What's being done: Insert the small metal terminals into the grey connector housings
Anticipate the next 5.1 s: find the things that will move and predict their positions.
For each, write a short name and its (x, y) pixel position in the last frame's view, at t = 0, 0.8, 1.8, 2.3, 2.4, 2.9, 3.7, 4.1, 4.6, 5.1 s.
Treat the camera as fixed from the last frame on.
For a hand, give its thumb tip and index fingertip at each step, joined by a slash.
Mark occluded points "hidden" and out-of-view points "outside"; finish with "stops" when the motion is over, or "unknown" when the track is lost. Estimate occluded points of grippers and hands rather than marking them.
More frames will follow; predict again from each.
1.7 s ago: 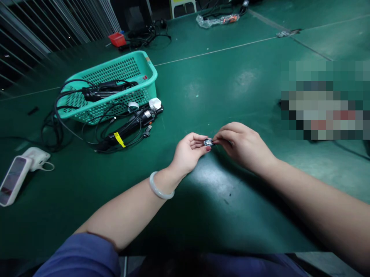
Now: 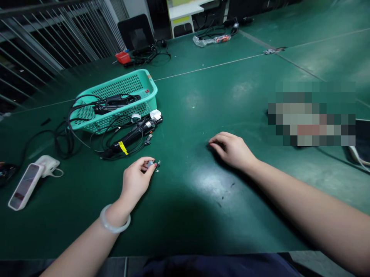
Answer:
grey connector housing: (150, 164) (191, 136) (196, 143) (201, 144) (202, 145) (201, 146) (202, 145) (200, 144) (202, 146) (203, 147)
left hand: (156, 164)/(155, 161) (197, 135)/(196, 132) (198, 144)/(198, 135) (203, 146)/(203, 137) (206, 148)/(205, 137) (205, 148)/(203, 139) (205, 147)/(205, 139) (203, 147)/(203, 138) (204, 151)/(205, 138) (206, 151)/(207, 142)
right hand: (211, 144)/(209, 145) (199, 158)/(197, 148) (207, 143)/(205, 146) (208, 142)/(208, 146) (207, 143)/(208, 147) (205, 145)/(203, 146) (209, 146)/(207, 149) (204, 146)/(205, 147) stops

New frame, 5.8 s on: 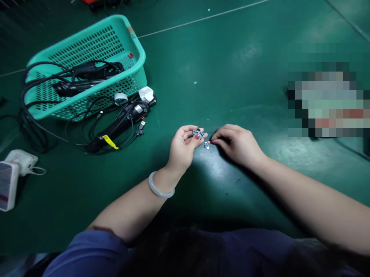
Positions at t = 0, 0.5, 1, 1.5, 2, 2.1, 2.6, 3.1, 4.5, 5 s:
grey connector housing: (198, 133) (207, 143) (205, 139) (195, 131) (200, 134) (201, 135) (199, 134) (200, 135) (212, 145) (198, 131)
left hand: (201, 133)/(197, 130) (216, 147)/(208, 137) (211, 142)/(203, 134) (197, 132)/(193, 126) (205, 137)/(198, 129) (206, 138)/(199, 130) (204, 136)/(196, 130) (206, 137)/(198, 130) (213, 143)/(216, 136) (203, 135)/(195, 128)
right hand: (214, 140)/(211, 143) (215, 142)/(210, 142) (221, 135)/(211, 133) (206, 150)/(205, 142) (214, 138)/(208, 139) (215, 136)/(209, 136) (212, 142)/(209, 139) (210, 139)/(209, 141) (228, 134)/(220, 137) (208, 145)/(206, 146)

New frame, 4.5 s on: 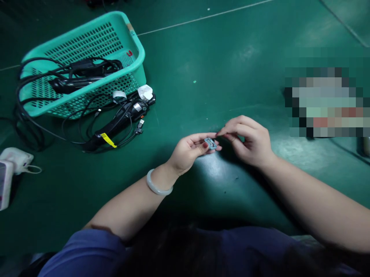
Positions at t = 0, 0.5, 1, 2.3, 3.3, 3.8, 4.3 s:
grey connector housing: (210, 144) (196, 130) (203, 137) (201, 135) (201, 134) (206, 139) (205, 138)
small flat metal terminal: hidden hidden (216, 146) hidden (208, 143) (214, 137) (192, 146)
left hand: (212, 142)/(214, 135) (201, 133)/(194, 127) (210, 141)/(202, 133) (207, 138)/(199, 130) (207, 137)/(199, 130) (212, 144)/(204, 134) (211, 143)/(204, 134)
right hand: (226, 132)/(218, 136) (207, 144)/(204, 145) (214, 137)/(208, 135) (222, 142)/(213, 147) (214, 141)/(212, 144) (221, 133)/(218, 138) (218, 134)/(212, 132)

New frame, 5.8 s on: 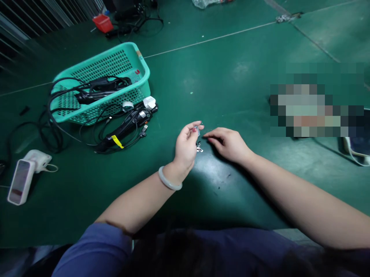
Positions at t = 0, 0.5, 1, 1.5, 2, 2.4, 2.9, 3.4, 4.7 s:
grey connector housing: (196, 129) (194, 140) (197, 138) (199, 139) (199, 141) (199, 141) (198, 141) (199, 141) (203, 143)
left hand: (196, 129)/(200, 123) (193, 136)/(196, 132) (199, 139)/(200, 129) (207, 146)/(204, 131) (207, 145)/(204, 132) (207, 146)/(204, 133) (204, 145)/(202, 132) (204, 146)/(202, 131) (207, 149)/(205, 133)
right hand: (210, 138)/(203, 137) (208, 141)/(204, 142) (208, 136)/(205, 136) (206, 138)/(206, 134) (204, 142)/(205, 137) stops

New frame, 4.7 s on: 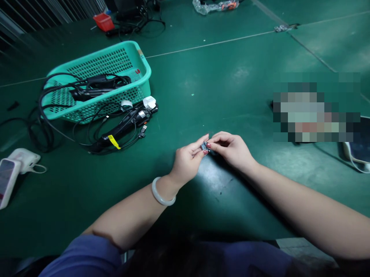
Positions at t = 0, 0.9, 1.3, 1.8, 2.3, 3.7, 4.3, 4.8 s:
grey connector housing: (205, 146) (194, 138) (196, 139) (198, 139) (206, 148) (206, 148) (207, 149) (194, 137)
left hand: (209, 152)/(207, 135) (194, 137)/(192, 134) (198, 138)/(195, 132) (203, 143)/(196, 135) (212, 154)/(205, 144) (211, 148)/(209, 144) (210, 147)/(207, 143) (194, 138)/(191, 133)
right hand: (205, 144)/(207, 146) (209, 146)/(207, 150) (210, 149)/(209, 154) (216, 141)/(215, 145) (215, 144)/(213, 148) (219, 147)/(211, 155) (215, 145)/(210, 148) (205, 150)/(203, 153)

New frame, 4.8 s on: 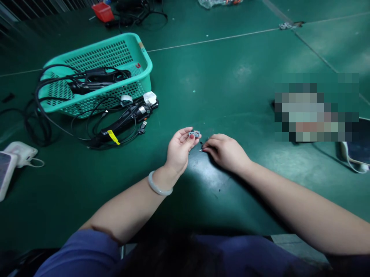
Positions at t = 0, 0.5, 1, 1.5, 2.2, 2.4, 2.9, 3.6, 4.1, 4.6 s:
grey connector housing: (195, 134) (195, 135) (196, 135) (196, 135) (198, 138) (200, 140) (201, 140) (199, 137) stops
left hand: (195, 134)/(192, 129) (198, 135)/(194, 129) (198, 136)/(195, 130) (199, 137)/(194, 130) (204, 141)/(196, 135) (206, 143)/(197, 137) (203, 139)/(198, 135) (201, 138)/(196, 133) stops
right hand: (205, 148)/(203, 150) (208, 145)/(205, 149) (209, 144)/(208, 147) (203, 141)/(202, 143) (210, 139)/(205, 139) (211, 140)/(206, 142) (208, 138)/(205, 136) (213, 144)/(210, 147) (208, 141)/(202, 139) (206, 144)/(206, 145)

